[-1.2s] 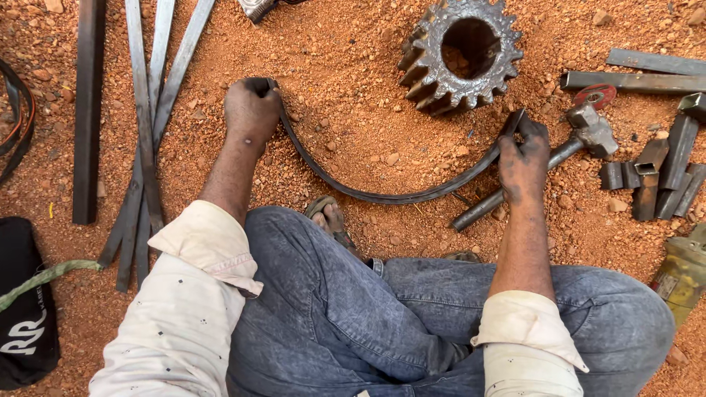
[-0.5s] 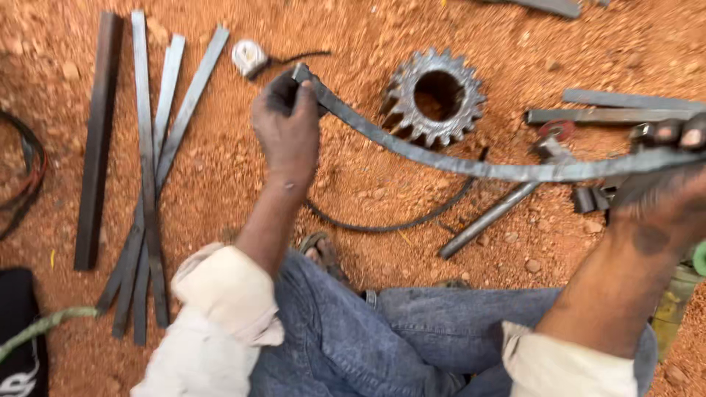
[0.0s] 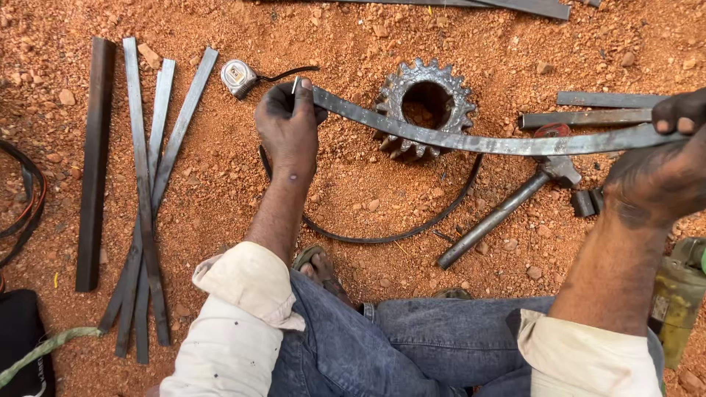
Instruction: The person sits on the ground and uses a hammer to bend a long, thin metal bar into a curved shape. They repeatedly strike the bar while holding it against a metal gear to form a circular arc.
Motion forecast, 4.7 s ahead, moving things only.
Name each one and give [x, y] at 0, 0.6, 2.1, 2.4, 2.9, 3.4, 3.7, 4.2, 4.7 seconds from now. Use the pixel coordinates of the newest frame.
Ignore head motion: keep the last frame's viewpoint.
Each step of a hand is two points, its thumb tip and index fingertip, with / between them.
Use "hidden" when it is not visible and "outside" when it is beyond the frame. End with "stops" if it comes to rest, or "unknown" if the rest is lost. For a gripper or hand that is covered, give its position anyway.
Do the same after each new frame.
curved flat metal bar: [485, 144] [488, 138] [379, 240] [376, 236] [382, 237] [367, 240] [370, 241] [377, 234] [383, 236]
left hand: [307, 88]/[307, 93] [250, 56]/[254, 62] [259, 123]/[261, 135] [260, 137]/[264, 142] [264, 153]/[262, 152] [259, 155]/[259, 151] [260, 159]/[255, 144] [265, 150]/[264, 144] [263, 148]/[265, 147]
right hand: outside/[678, 141] [699, 101]/outside [471, 179]/[474, 167] [468, 178]/[482, 165] [467, 176]/[477, 164] [460, 179]/[474, 164] [462, 181]/[477, 163] [466, 175]/[483, 152] [467, 175]/[487, 145]

